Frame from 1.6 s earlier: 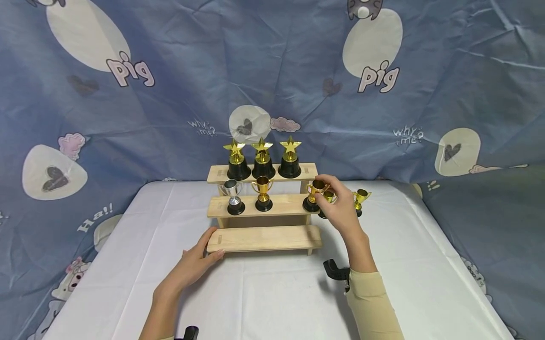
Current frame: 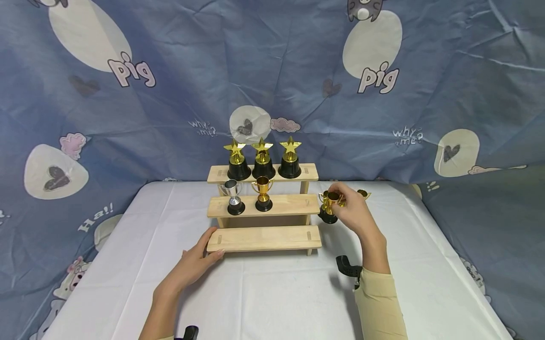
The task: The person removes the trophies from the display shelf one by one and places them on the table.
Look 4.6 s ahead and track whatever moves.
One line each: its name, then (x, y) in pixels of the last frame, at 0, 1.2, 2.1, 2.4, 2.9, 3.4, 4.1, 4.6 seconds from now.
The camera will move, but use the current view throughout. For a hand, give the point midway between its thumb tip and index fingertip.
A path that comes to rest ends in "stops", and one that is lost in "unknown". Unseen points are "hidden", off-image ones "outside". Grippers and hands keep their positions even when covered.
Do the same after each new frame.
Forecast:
bronze cup trophy: (331, 207) (328, 215) (324, 219) stops
right hand: (325, 198) (325, 208) (322, 200) (319, 196) (300, 194) (290, 192) (277, 193) (273, 193)

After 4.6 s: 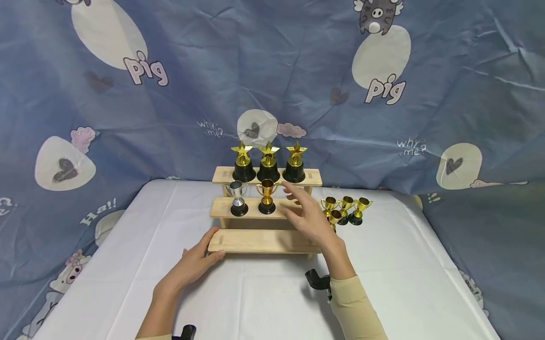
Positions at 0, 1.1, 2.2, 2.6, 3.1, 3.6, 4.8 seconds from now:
bronze cup trophy: (267, 196) (267, 196) (269, 201) (273, 201) (293, 198) (302, 197) (351, 195)
right hand: (277, 195) (265, 190) (264, 193) (271, 192) (289, 188) (298, 188) (349, 186)

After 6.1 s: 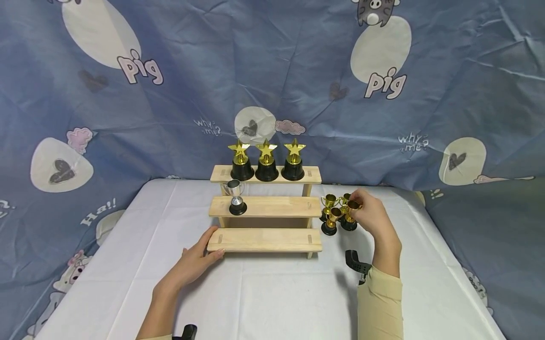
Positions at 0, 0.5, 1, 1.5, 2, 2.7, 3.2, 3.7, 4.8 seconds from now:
right hand: (346, 207) (344, 212) (346, 213) (346, 212) (349, 202) (319, 193) (305, 194) (288, 195) (264, 197)

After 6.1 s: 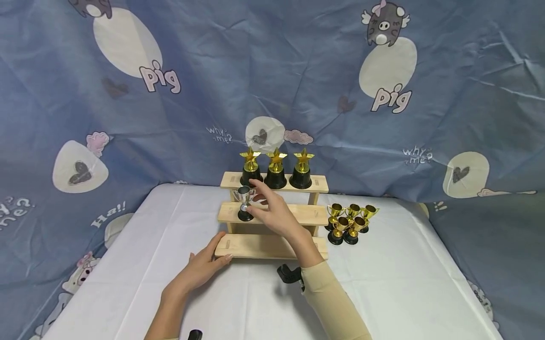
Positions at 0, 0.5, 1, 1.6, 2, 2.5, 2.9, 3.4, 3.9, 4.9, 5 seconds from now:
silver cup trophy: (244, 203) (244, 203) (248, 204) (258, 205) (267, 204) (279, 207) (289, 205) (311, 200) (330, 198) (351, 199) (353, 200)
right hand: (242, 194) (239, 196) (242, 197) (254, 197) (265, 196) (276, 199) (287, 196) (309, 192) (330, 190) (351, 190) (353, 190)

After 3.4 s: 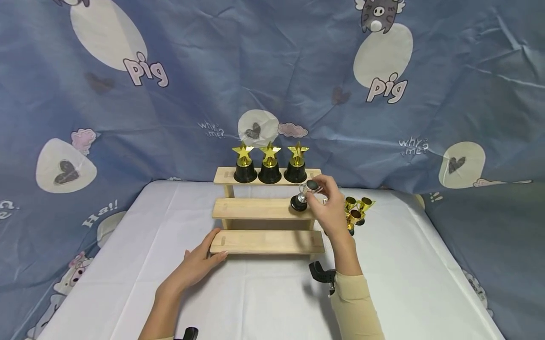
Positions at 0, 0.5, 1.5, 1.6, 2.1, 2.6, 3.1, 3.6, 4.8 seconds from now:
silver cup trophy: (306, 195) (326, 193) (348, 193) (350, 194) (363, 196) (378, 199) (383, 204) (386, 209) (370, 221)
right hand: (304, 187) (324, 185) (346, 184) (348, 184) (361, 185) (377, 189) (383, 194) (386, 200) (367, 214)

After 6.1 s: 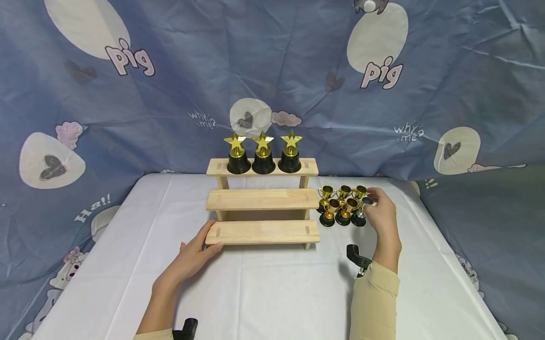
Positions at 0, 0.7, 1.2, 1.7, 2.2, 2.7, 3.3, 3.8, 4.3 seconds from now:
right hand: (364, 198) (362, 193) (341, 188) (328, 183) (316, 172) (306, 163) (295, 150) (287, 142) (286, 139)

